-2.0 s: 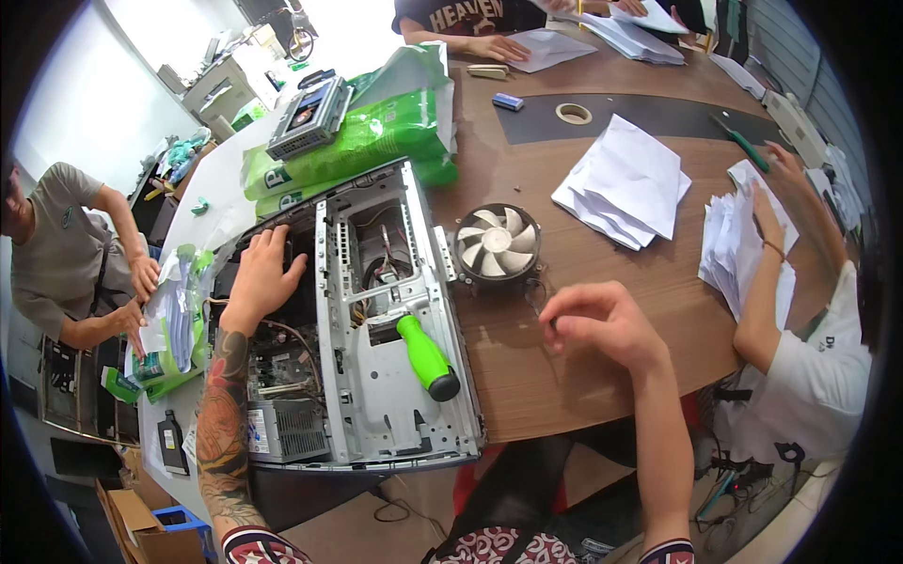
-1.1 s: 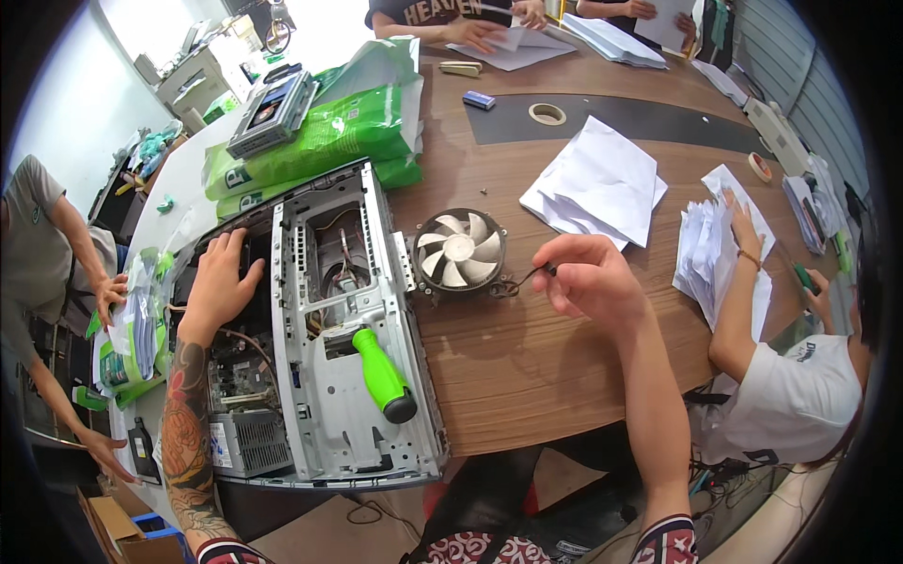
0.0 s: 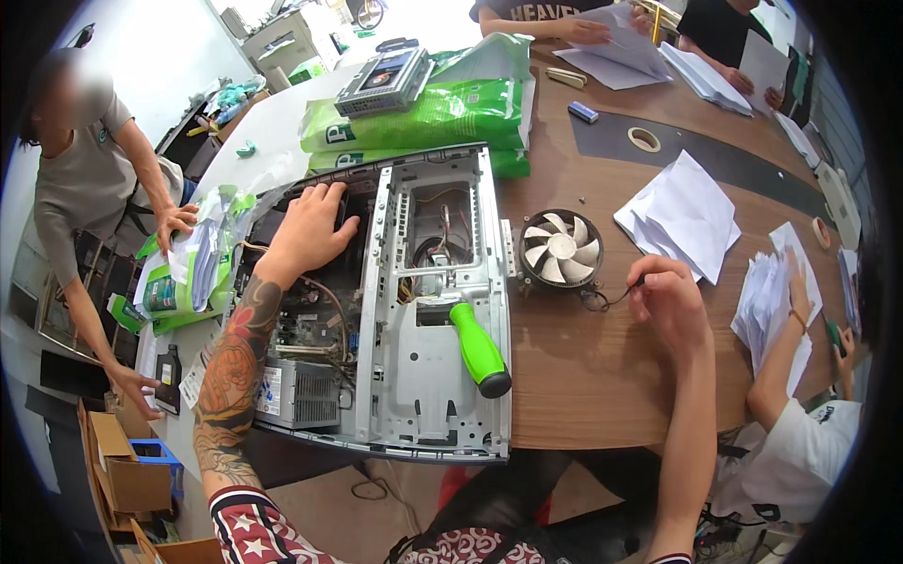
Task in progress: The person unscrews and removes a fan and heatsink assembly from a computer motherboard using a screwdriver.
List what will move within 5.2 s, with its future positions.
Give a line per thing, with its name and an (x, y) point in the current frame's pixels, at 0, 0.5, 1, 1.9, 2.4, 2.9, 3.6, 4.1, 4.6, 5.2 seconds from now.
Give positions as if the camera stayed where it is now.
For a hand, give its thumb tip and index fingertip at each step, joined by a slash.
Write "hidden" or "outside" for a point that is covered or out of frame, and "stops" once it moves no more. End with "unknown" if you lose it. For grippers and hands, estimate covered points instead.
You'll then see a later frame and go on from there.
green-handled screwdriver: (476, 341) (476, 341) (476, 341) (476, 341) (476, 341) (476, 341) (476, 341) (476, 341) (615, 464) (617, 484)
left hand: (352, 221)/(341, 186) (314, 201)/(312, 201) (304, 226)/(314, 223) (295, 222)/(307, 221) (294, 212)/(310, 216) (325, 200)/(336, 190) (334, 197)/(342, 190) (338, 197)/(346, 194) (349, 187)/(358, 183) (320, 191)/(328, 186)
right hand: (650, 282)/(637, 286) (634, 270)/(634, 284) (638, 269)/(631, 279) (643, 275)/(637, 280) (645, 274)/(639, 278) (644, 273)/(636, 277) (642, 258)/(638, 269) (465, 379)/(484, 328) (621, 484)/(640, 458) (604, 501)/(599, 476)

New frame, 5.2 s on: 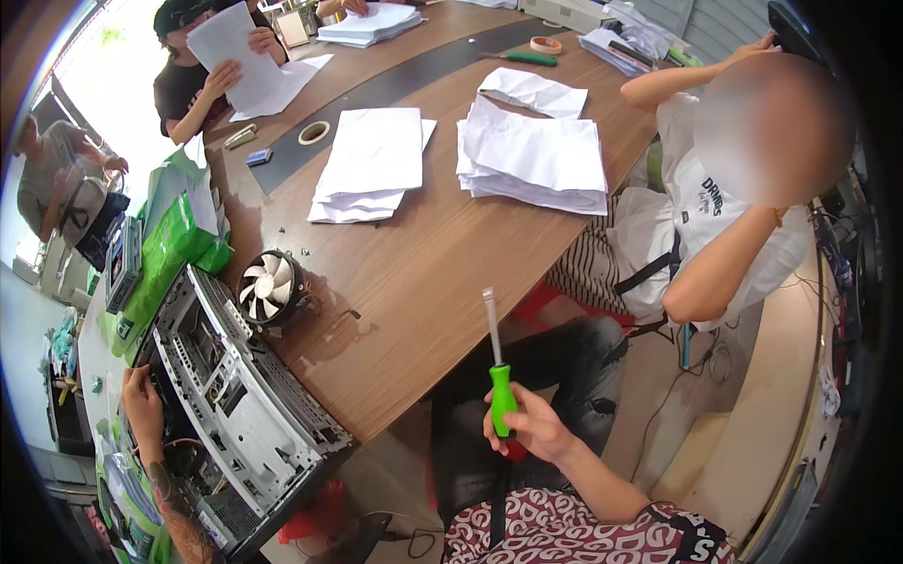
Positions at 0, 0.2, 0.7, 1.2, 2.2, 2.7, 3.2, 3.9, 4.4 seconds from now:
green-handled screwdriver: (502, 392) (504, 364) (504, 353) (503, 393) (346, 165) (351, 178) (353, 184) (392, 156) (385, 165)
left hand: (145, 379)/(147, 371) (143, 378)/(145, 370) (143, 380)/(145, 371) (142, 379)/(145, 370) (147, 382)/(149, 375) (145, 385)/(146, 378) (146, 386)/(147, 378) (147, 384)/(148, 378) (132, 382)/(131, 362)
right hand: (509, 412)/(488, 398) (507, 377)/(494, 373) (487, 352)/(488, 360) (485, 400)/(483, 398) (338, 185)/(341, 165) (343, 194)/(346, 171) (348, 192)/(351, 167) (380, 163)/(388, 141) (374, 168)/(384, 149)

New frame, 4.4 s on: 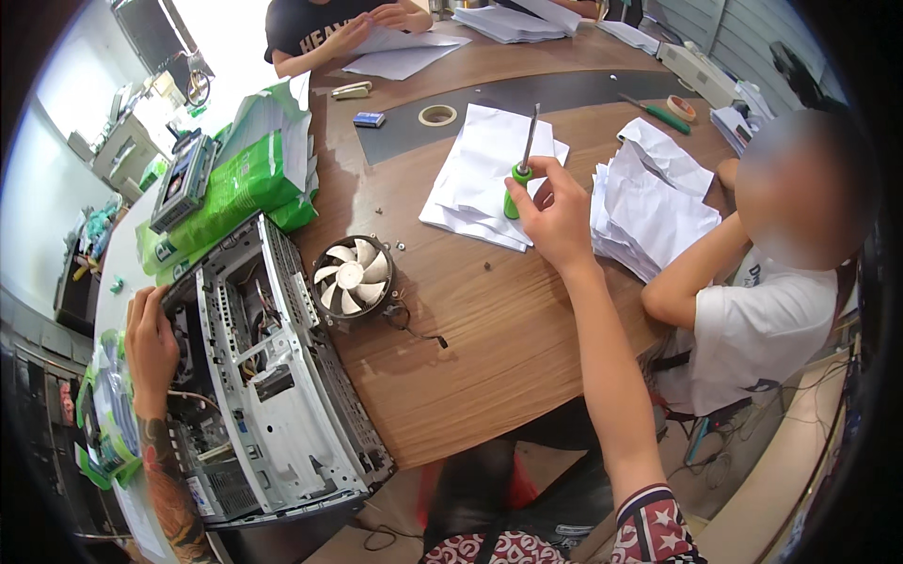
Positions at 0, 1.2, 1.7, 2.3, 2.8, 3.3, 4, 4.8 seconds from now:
green-handled screwdriver: (518, 183) (512, 159) (504, 173) (512, 170) (512, 168) (535, 151) (555, 151) (546, 159)
small metal nut: (487, 265) (487, 265) (487, 265) (487, 265) (487, 265) hidden hidden (359, 254)
left hand: (159, 313)/(163, 292) (463, 273)/(497, 256) (460, 248)/(492, 245) (458, 237)/(488, 229) (460, 233)/(473, 229) (465, 292)/(443, 278) (453, 242)/(444, 239) (335, 267)/(351, 252)
right hand: (509, 183)/(524, 166) (505, 158)/(520, 143) (498, 171)/(510, 154) (504, 169)/(515, 150) (499, 174)/(513, 168) (515, 154)/(519, 158) (531, 150)/(538, 159) (520, 161)/(527, 171)

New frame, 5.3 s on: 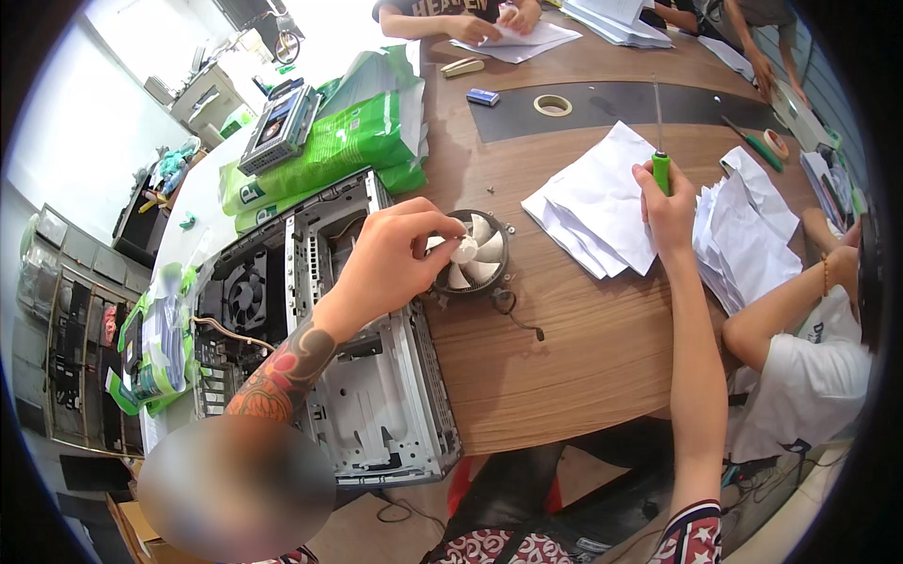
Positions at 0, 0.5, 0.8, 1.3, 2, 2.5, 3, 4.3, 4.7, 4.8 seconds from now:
left hand: (449, 246)/(460, 234) (455, 250)/(463, 239) (451, 251)/(459, 241) (450, 251)/(456, 245) (450, 253)/(462, 243) (451, 249)/(463, 243) (437, 245)/(466, 235) (408, 242)/(423, 239) (405, 242)/(428, 230) (405, 242)/(433, 229)

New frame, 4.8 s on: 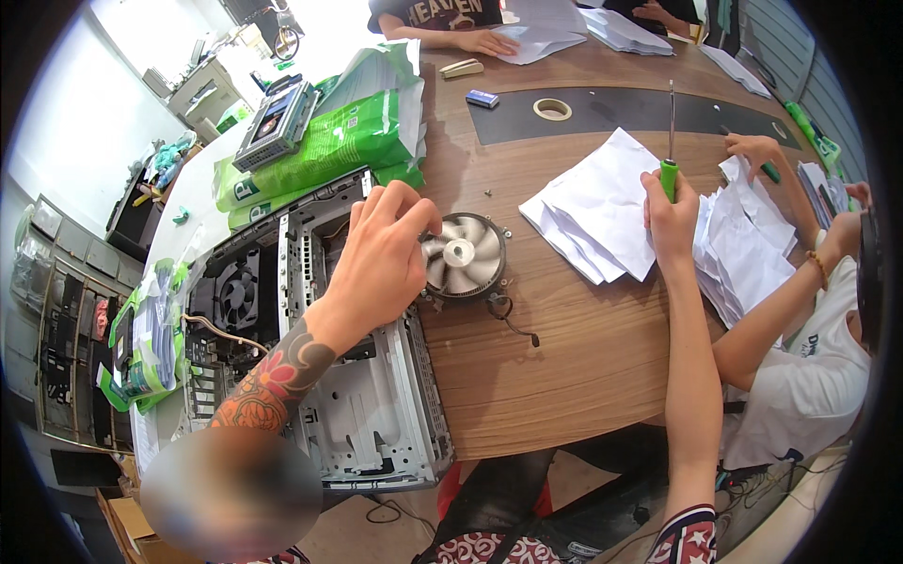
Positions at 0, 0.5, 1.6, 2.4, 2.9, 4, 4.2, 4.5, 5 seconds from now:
green-handled screwdriver: (669, 179) (666, 180) (672, 183) (646, 182) (619, 187) (637, 181) stops
left hand: (401, 243)/(429, 231) (409, 249)/(454, 232) (349, 173)/(364, 169) (502, 146)/(513, 141) (496, 131)/(510, 127) (447, 252)/(467, 229) (443, 251)/(465, 231) stops
right hand: (645, 174)/(649, 186) (642, 177)/(646, 189) (649, 178)/(652, 189) (630, 181)/(634, 189) (609, 191)/(617, 195) (621, 183)/(631, 193) stops

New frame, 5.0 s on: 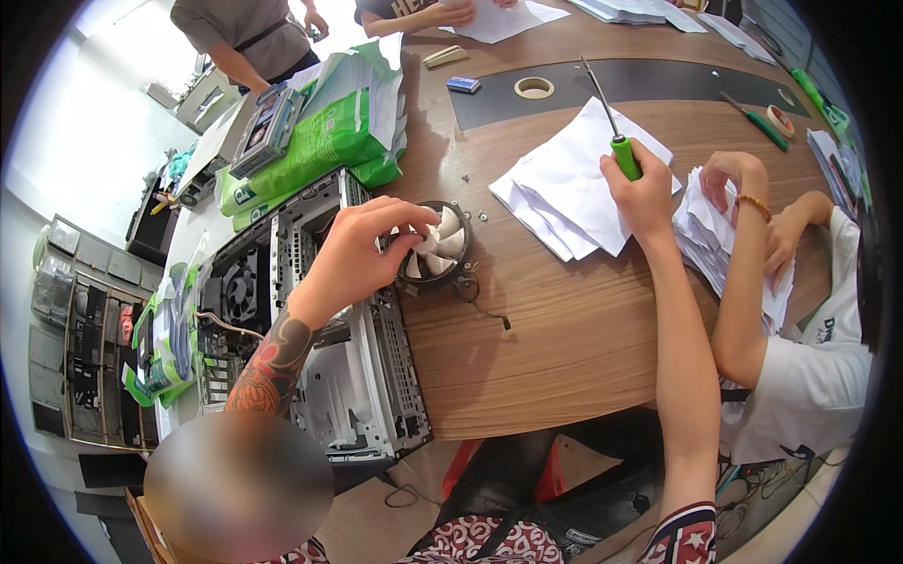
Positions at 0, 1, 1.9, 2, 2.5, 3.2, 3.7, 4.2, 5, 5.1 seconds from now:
left hand: (414, 238)/(436, 219) (416, 240)/(434, 217) (362, 252)/(375, 230) (309, 225)/(307, 232) (216, 221)/(215, 233) (367, 258)/(388, 230) (365, 266)/(404, 213) (371, 261)/(407, 212) (368, 255)/(371, 242) (367, 254)/(370, 242)

